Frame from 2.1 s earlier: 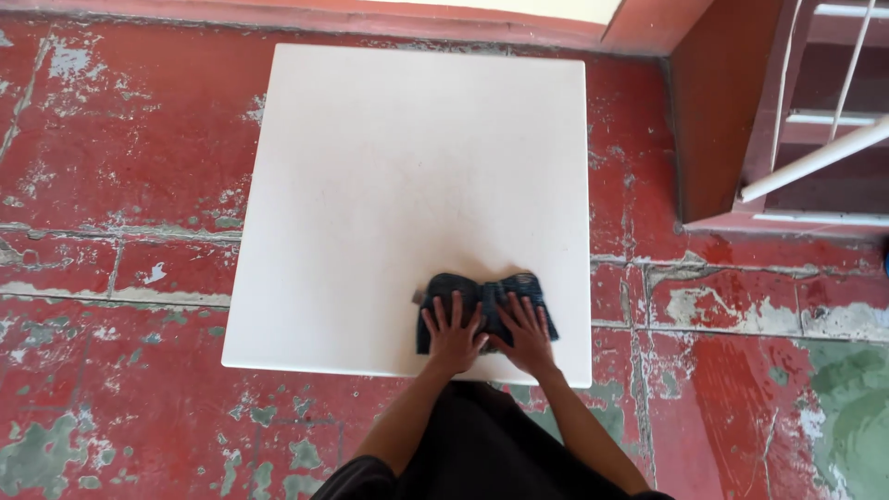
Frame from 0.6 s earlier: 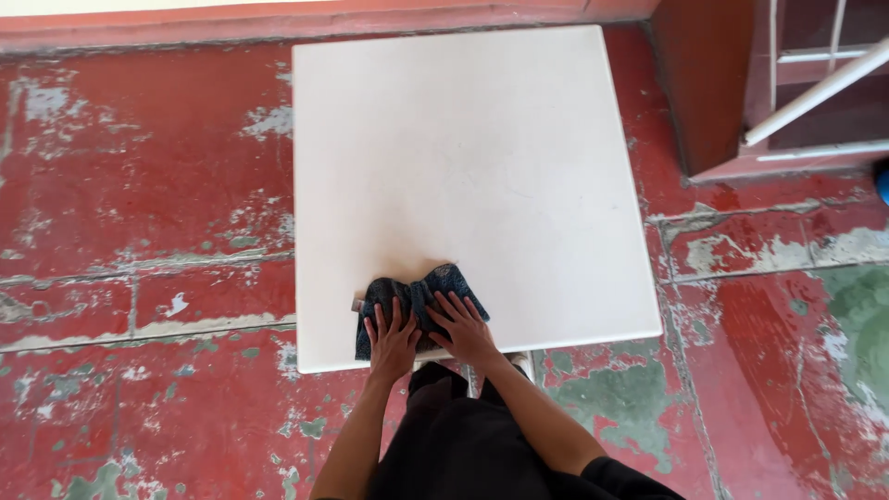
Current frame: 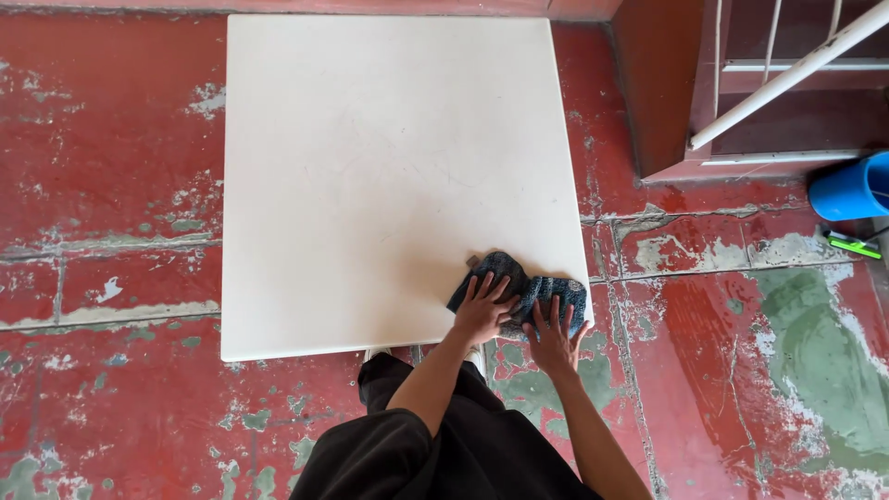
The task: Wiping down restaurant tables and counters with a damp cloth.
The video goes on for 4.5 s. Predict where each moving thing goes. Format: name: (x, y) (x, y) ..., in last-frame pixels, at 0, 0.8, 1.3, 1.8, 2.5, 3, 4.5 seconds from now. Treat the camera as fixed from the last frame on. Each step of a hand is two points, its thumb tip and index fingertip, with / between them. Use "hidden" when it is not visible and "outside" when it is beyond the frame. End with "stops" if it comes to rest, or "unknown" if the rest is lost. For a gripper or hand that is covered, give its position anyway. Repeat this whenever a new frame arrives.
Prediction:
dark blue patterned cloth: (520, 294) (318, 293) (469, 284) (470, 281) (344, 275) (514, 282) (330, 325)
left hand: (508, 317)/(519, 296) (316, 332)/(283, 301) (469, 318)/(455, 275) (450, 309)/(451, 280) (350, 318)/(338, 291) (499, 313)/(506, 290) (317, 371)/(312, 345)
right hand: (524, 323)/(536, 299) (333, 316)/(329, 285) (484, 311)/(498, 281) (468, 301)/(485, 273) (356, 288)/(354, 256) (523, 304)/(536, 279) (346, 352)/(339, 326)

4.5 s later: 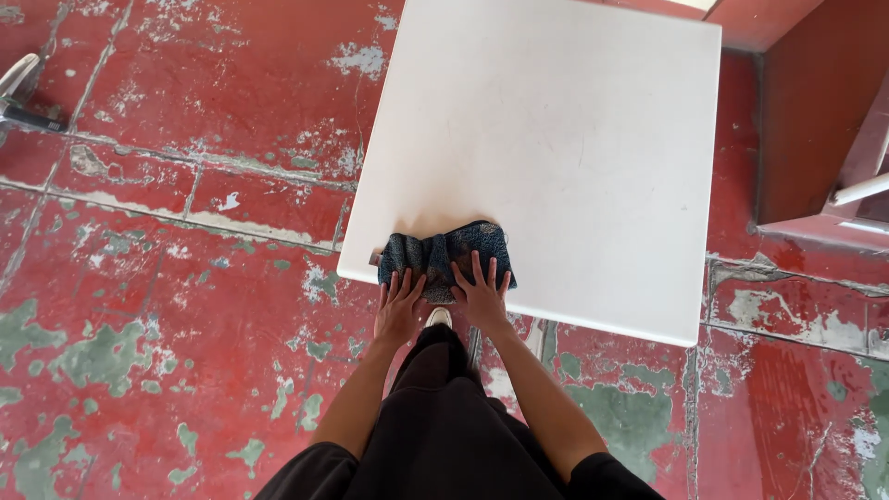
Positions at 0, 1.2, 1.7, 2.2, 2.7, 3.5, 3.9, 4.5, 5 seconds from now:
dark blue patterned cloth: (444, 261) (401, 160) (394, 150) (379, 224) (382, 219) (424, 66) (408, 120) (398, 168) (502, 132)
left hand: (422, 299)/(425, 274) (373, 166)/(351, 144) (367, 155)/(355, 137) (350, 238)/(340, 213) (361, 229)/(352, 203) (409, 75)/(409, 46) (394, 126)/(406, 101) (385, 174)/(401, 146) (490, 135)/(511, 118)
right hand: (452, 290)/(452, 264) (380, 173)/(392, 150) (374, 170)/(390, 149) (359, 252)/(375, 228) (365, 232)/(382, 208) (407, 75)/(440, 66) (393, 134)/(420, 129) (383, 178)/(415, 179) (486, 134)/(523, 142)

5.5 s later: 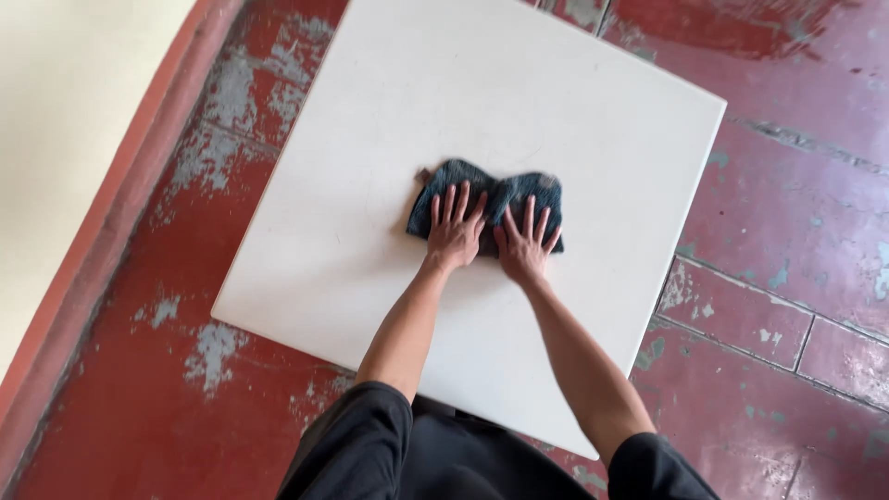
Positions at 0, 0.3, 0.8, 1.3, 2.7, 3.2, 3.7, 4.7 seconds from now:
dark blue patterned cloth: (486, 207) (492, 271) (505, 393) (421, 372) (393, 350) (289, 239) (322, 139) (251, 301)
left hand: (485, 216)/(485, 187) (488, 289)/(490, 259) (497, 413)/(512, 389) (387, 390)/(412, 379) (378, 364)/(387, 341) (265, 248)/(260, 222) (299, 146)/(290, 108) (217, 307)/(214, 274)
right hand: (495, 229)/(508, 202) (498, 299)/(511, 272) (508, 428)/(520, 406) (417, 404)/(420, 383) (378, 391)/(403, 358) (276, 266)/(302, 231) (290, 158)/(326, 129) (224, 318)/(256, 290)

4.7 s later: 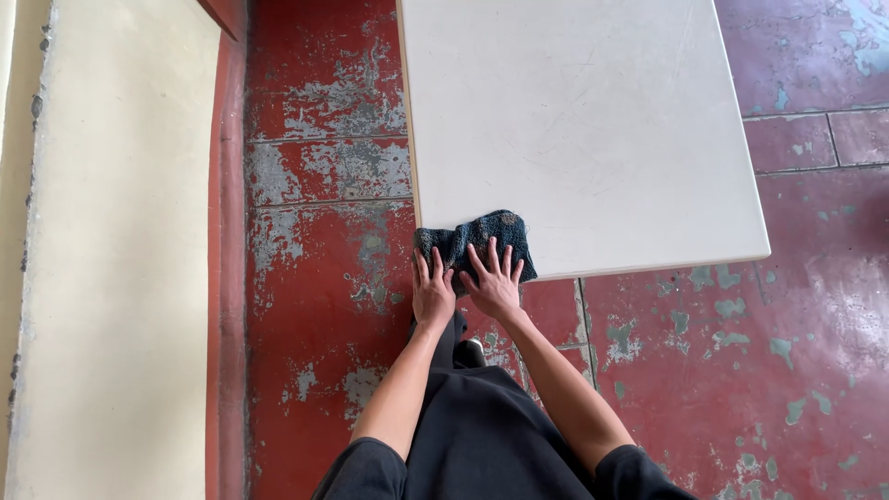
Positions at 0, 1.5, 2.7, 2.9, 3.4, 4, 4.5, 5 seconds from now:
dark blue patterned cloth: (474, 251) (451, 168) (495, 142) (512, 212) (572, 379) (774, 342) outside outside
left hand: (451, 269)/(434, 248) (434, 171)/(443, 149) (487, 157)/(502, 142) (502, 228)/(518, 216) (568, 362)/(571, 367) (796, 323)/(787, 335) outside outside
right hand: (461, 275)/(470, 243) (434, 193)/(458, 180) (490, 162)/(505, 153) (503, 234)/(521, 225) (587, 395)/(607, 396) (787, 354)/(804, 354) outside outside

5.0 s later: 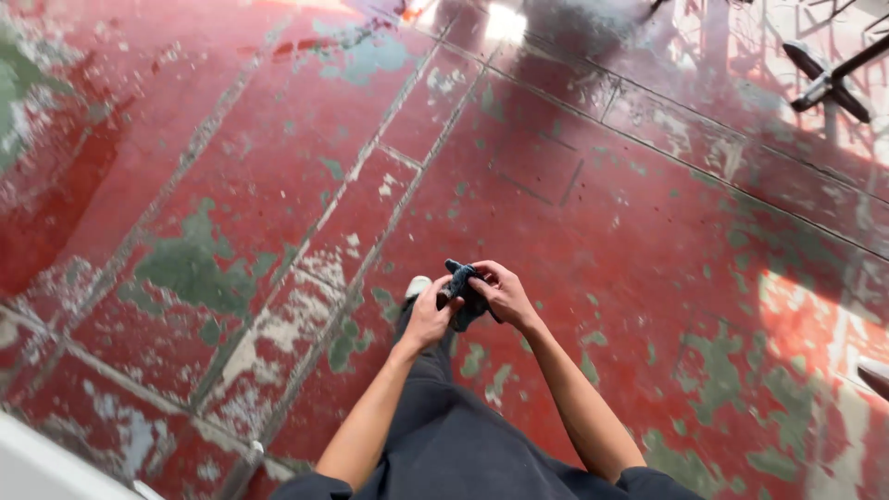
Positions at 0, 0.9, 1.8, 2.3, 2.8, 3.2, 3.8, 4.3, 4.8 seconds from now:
dark blue patterned cloth: (465, 290) outside outside outside outside outside outside outside outside
left hand: (462, 305)/(452, 279) outside outside outside outside outside outside outside outside
right hand: (471, 282)/(469, 273) outside outside outside outside outside outside outside outside

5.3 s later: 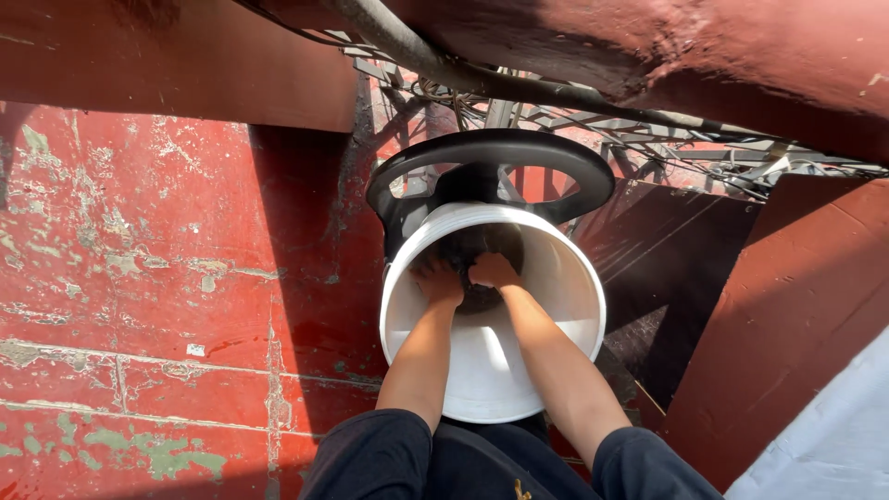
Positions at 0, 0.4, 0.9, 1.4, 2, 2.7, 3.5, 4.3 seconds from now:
dark blue patterned cloth: (467, 271) (502, 264) (483, 271) (482, 305) (481, 296) (496, 292) (490, 294) (348, 380)
left hand: (454, 278)/(438, 252) (483, 266)/(471, 236) (494, 294)/(489, 257) (477, 282)/(456, 262) (477, 275)/(462, 272) (475, 266)/(468, 262) (506, 245)/(508, 252) (309, 377)/(330, 367)
right hand: (475, 273)/(478, 270) (525, 279)/(525, 279) (495, 280)/(496, 262) (526, 304)/(490, 284) (500, 280)/(501, 262) (496, 284)/(510, 268) (497, 334)/(498, 342) (365, 395)/(343, 365)

